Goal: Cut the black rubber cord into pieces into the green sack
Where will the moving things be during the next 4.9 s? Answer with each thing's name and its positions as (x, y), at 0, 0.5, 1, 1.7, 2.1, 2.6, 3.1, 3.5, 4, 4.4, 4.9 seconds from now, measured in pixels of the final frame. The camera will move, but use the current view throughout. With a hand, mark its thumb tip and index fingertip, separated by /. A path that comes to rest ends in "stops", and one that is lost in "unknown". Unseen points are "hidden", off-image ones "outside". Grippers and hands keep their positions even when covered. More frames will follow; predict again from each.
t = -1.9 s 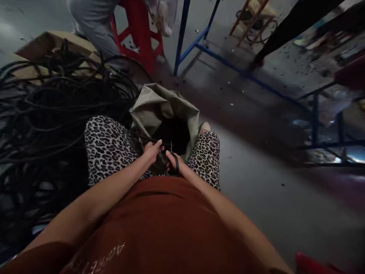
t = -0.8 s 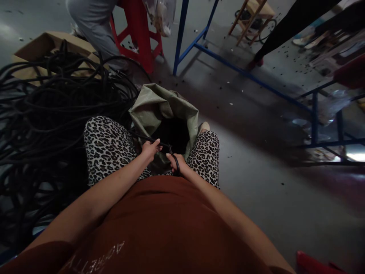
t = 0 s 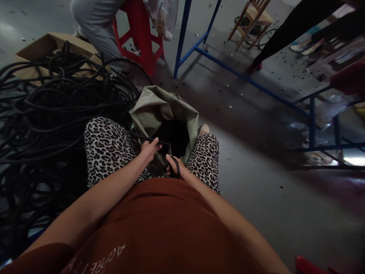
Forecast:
left hand: (159, 138)/(154, 141) (162, 141)/(156, 144) (164, 143)/(161, 145) (161, 142)/(156, 144) (161, 140)/(155, 144) (161, 140)/(157, 143) (162, 142)/(156, 145) (163, 142)/(158, 145) (158, 139)/(156, 143) stops

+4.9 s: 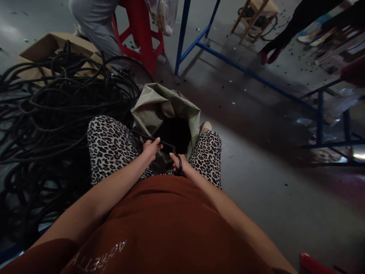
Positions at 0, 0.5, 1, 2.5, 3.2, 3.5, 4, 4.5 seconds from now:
black-handled scissors: (176, 158) (175, 156) (175, 154) (176, 158) (178, 158) (180, 158) (179, 157) (193, 146)
black rubber cord: (144, 136) (144, 137) (144, 136) (143, 135) (143, 134) (139, 128) (138, 72) (157, 93)
left hand: (160, 138)/(157, 140) (161, 139)/(157, 141) (160, 139)/(158, 141) (157, 135)/(154, 138) (159, 134)/(158, 137) (155, 127)/(153, 129) (161, 73)/(158, 75) (190, 122)/(186, 119)
right hand: (170, 153)/(170, 160) (170, 150)/(169, 157) (170, 149)/(169, 156) (170, 152)/(169, 160) (172, 151)/(171, 158) (174, 152)/(173, 157) (174, 151)/(174, 156) (196, 135)/(189, 138)

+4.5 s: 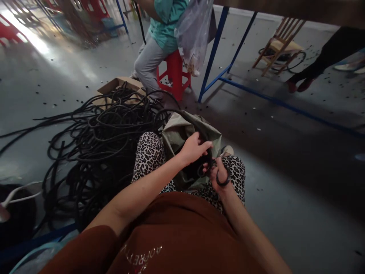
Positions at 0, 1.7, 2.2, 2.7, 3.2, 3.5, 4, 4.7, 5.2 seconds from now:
black-handled scissors: (214, 167) (291, 155) (216, 144) (222, 159) (216, 157) (207, 170) (201, 172) (197, 173) (195, 174)
black rubber cord: (185, 117) (167, 95) (92, 66) (153, 136) (150, 153) (144, 156) (149, 156) (150, 152) (150, 153)
left hand: (213, 143)/(209, 141) (88, 93)/(74, 97) unknown
right hand: (217, 156)/(210, 158) (287, 136)/(289, 143) (211, 141)/(205, 136) (213, 157)/(209, 152) (206, 155)/(207, 151) (202, 164)/(201, 167) (196, 170)/(195, 172) (191, 175)/(195, 172) (190, 176)/(194, 171)

